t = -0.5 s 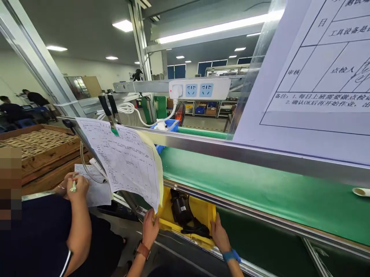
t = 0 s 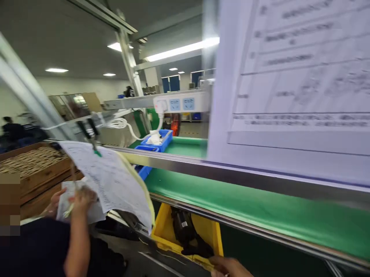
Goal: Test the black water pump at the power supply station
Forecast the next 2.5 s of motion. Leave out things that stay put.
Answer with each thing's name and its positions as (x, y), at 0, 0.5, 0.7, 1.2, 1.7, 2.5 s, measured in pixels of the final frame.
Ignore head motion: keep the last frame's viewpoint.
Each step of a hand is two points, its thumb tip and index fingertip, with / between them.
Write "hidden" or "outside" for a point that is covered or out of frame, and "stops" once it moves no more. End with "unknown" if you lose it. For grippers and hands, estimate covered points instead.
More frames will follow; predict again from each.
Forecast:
white and yellow paper forms: (116, 183) (116, 183) (116, 183) (112, 204) (150, 232) hidden
green clip with black handles: (93, 142) (93, 142) (93, 142) (103, 144) (92, 143) (92, 143)
right hand: (212, 264)/(205, 257) (99, 177)/(88, 149) (93, 136)/(112, 130) (95, 131)/(105, 137) (116, 217)/(131, 209) unknown

